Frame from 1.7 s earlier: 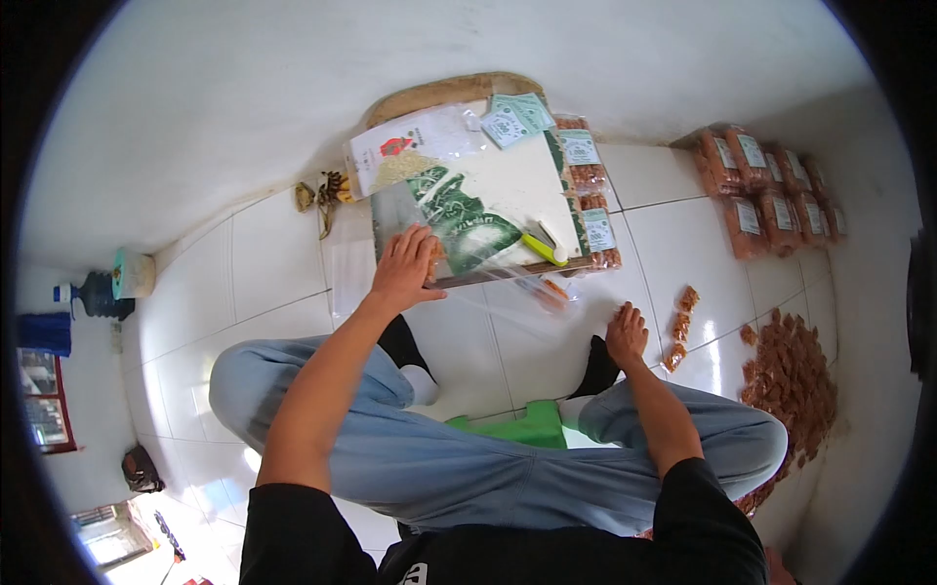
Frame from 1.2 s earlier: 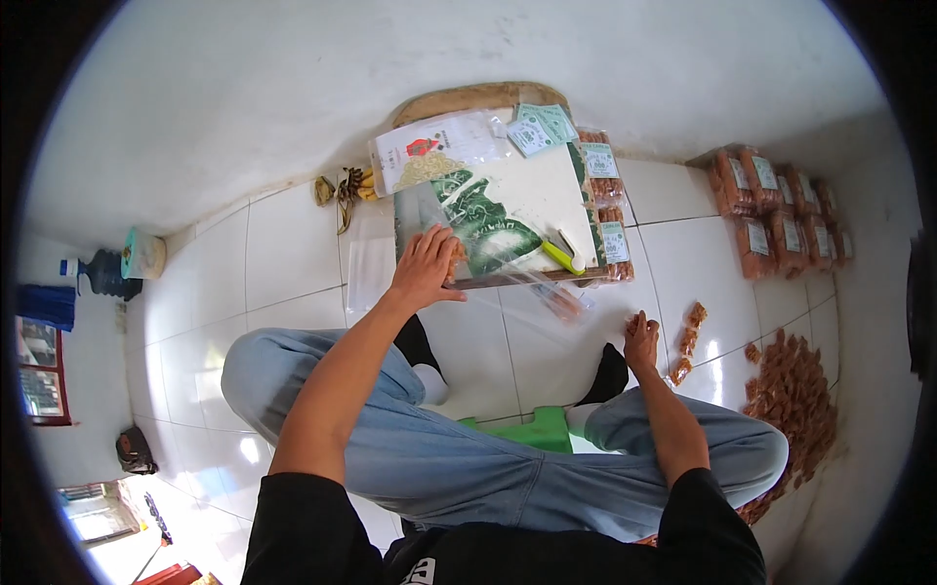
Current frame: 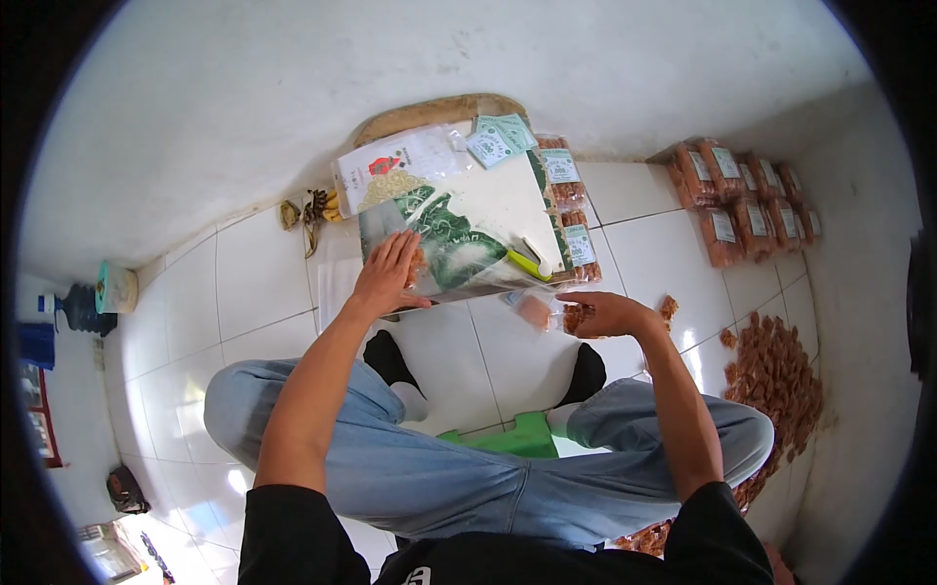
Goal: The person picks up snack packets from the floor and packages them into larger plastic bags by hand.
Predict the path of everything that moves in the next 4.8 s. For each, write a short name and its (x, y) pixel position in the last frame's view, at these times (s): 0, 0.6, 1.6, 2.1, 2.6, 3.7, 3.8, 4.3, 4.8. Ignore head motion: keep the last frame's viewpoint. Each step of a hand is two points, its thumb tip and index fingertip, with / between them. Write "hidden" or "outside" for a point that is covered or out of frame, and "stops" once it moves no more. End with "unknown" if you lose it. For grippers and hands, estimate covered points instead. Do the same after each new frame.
bunch of small orange snack packets: (575, 316) (564, 334) (571, 304) (562, 306) (560, 304) (434, 281) (434, 278) (433, 270) (442, 265)
right hand: (577, 331)/(555, 295) (568, 351)/(550, 298) (579, 311)/(554, 275) (563, 319)/(544, 283) (551, 318)/(551, 303) (447, 299)/(442, 273) (446, 291)/(443, 264) (449, 277)/(450, 245) (457, 272)/(456, 244)

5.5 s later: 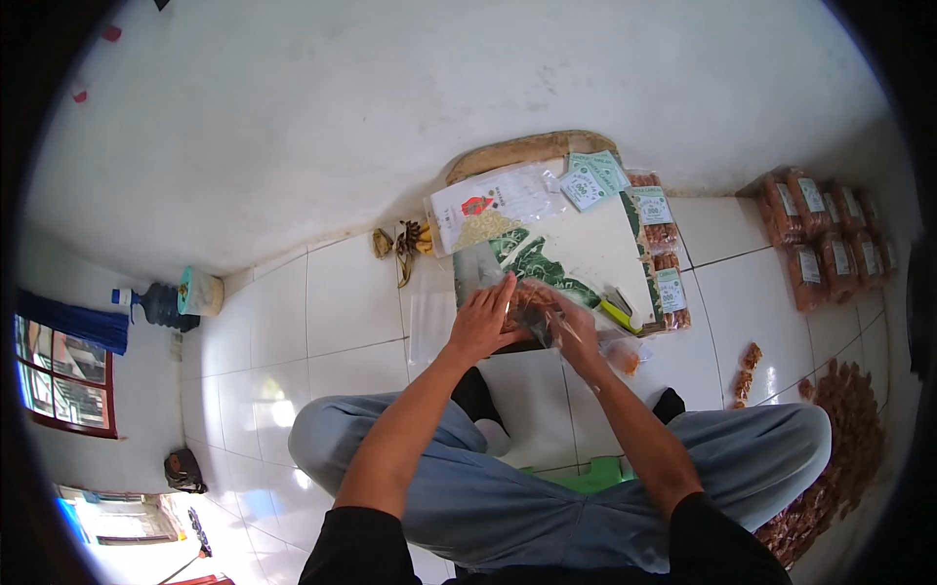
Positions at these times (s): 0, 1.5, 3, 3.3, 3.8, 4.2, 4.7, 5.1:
clear plastic bag: (553, 316) (551, 315) (552, 316) (550, 323) (553, 338) (546, 339) (550, 331) (550, 329)
left hand: (526, 333)/(511, 275) (550, 361)/(544, 285) (500, 289)/(497, 285) (465, 297)/(461, 293) (488, 309)/(484, 311) (504, 310)/(490, 310) (511, 305)/(494, 301) (509, 303)/(499, 301)
right hand: (548, 312)/(546, 293) (527, 315)/(534, 299) (540, 301)/(541, 300) (541, 317)/(542, 314) (526, 346)/(533, 334) (526, 337)/(519, 326) (527, 334)/(523, 326) (534, 326)/(532, 314)

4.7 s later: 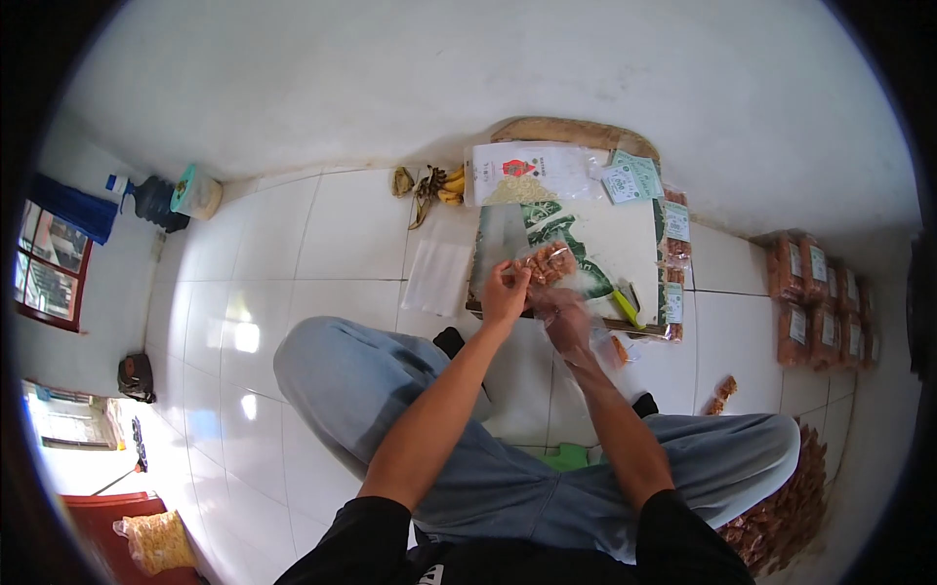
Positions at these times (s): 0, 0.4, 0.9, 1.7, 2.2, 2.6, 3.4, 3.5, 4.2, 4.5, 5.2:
clear plastic bag: (562, 304) (562, 303) (567, 299) (571, 295) (573, 289) (571, 286) (566, 294) stops
left hand: (532, 270)/(513, 263) (530, 267)/(518, 264) (531, 259)/(517, 265) (532, 262)/(543, 232) (527, 272)/(552, 242) (525, 269)/(549, 240) (511, 291)/(547, 241) (512, 293)/(548, 241) (525, 302)/(545, 242) stops
right hand: (540, 301)/(539, 292) (547, 296)/(549, 284) (553, 293)/(554, 281) (562, 284)/(561, 275) (575, 259)/(562, 262) (565, 257)/(554, 261) (558, 287)/(552, 280) (548, 292)/(542, 294) (545, 281)/(545, 286) (546, 277)/(552, 279) (554, 280)/(550, 273)

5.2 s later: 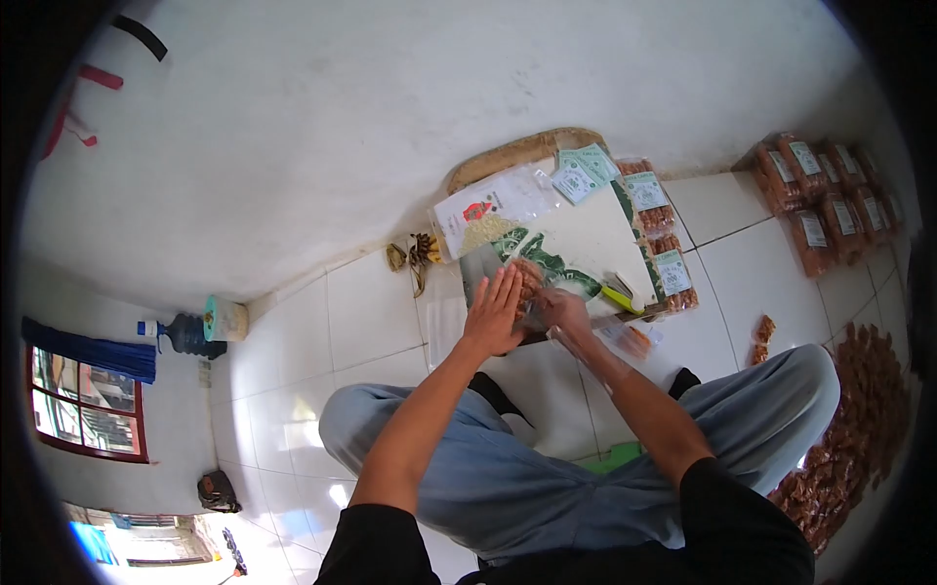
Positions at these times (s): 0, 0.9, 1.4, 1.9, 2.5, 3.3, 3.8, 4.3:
clear plastic bag: (559, 312) (552, 317) (551, 316) (557, 296) (557, 290) (547, 290) stops
left hand: (524, 331)/(516, 273) (522, 334)/(514, 268) (528, 338)/(512, 269) (507, 328)/(523, 257) (498, 311)/(516, 258) (488, 311)/(520, 249) (508, 332)/(534, 267) (494, 326)/(502, 257)
right hand: (540, 301)/(534, 296) (532, 319)/(526, 315) (535, 326)/(527, 320) (601, 331)/(586, 322) (618, 378)/(614, 370) (749, 379)/(764, 382) (760, 354)/(781, 352) (762, 338)/(783, 334)

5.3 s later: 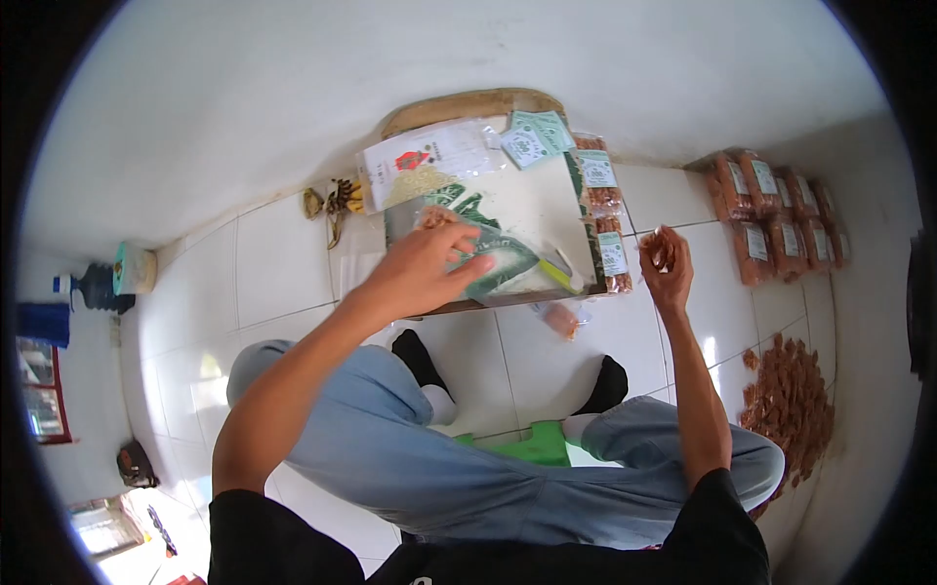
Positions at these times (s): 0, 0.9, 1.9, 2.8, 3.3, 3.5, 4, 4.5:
bunch of small orange snack packets: (660, 253) (482, 334) (468, 335) (480, 328) (520, 357) (518, 368) (529, 372) (525, 374)
left hand: (493, 267)/(473, 234) (456, 289)/(524, 306) (469, 292)/(508, 296) (463, 326)/(476, 290) (524, 348)/(516, 324) (534, 356)/(513, 329) (547, 356)/(527, 332) (516, 323)/(518, 343)
right hand: (645, 251)/(658, 231) (491, 385)/(493, 259) (535, 293)/(532, 250) (477, 382)/(508, 284) (534, 393)/(536, 323) (531, 405)/(531, 335) (526, 394)/(538, 340) (512, 411)/(532, 341)

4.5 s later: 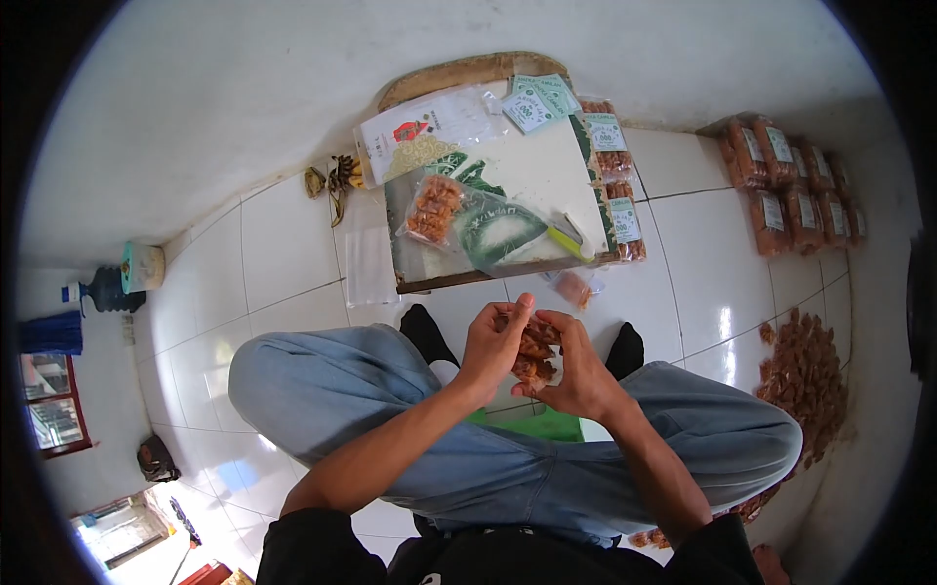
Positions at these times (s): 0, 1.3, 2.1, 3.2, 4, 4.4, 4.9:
clear plastic bag: (479, 227) (486, 230) (484, 233) (479, 240) (480, 251) (484, 257) (492, 254)
bunch of small orange snack packets: (531, 350) (609, 301) (583, 288) (499, 271) (477, 263) (469, 266) (468, 261)
left hand: (523, 295)/(526, 316) (571, 297)/(561, 291) (571, 305)/(560, 313) (558, 317)/(548, 324) (567, 335)/(557, 338) (445, 254)/(451, 213) (437, 275)/(425, 199)
right hand: (520, 388)/(540, 314) (605, 322)/(620, 280) (586, 291)/(574, 272) (503, 286)/(504, 254) (495, 283)/(500, 234) (494, 298)/(490, 240) (483, 293)/(485, 233)

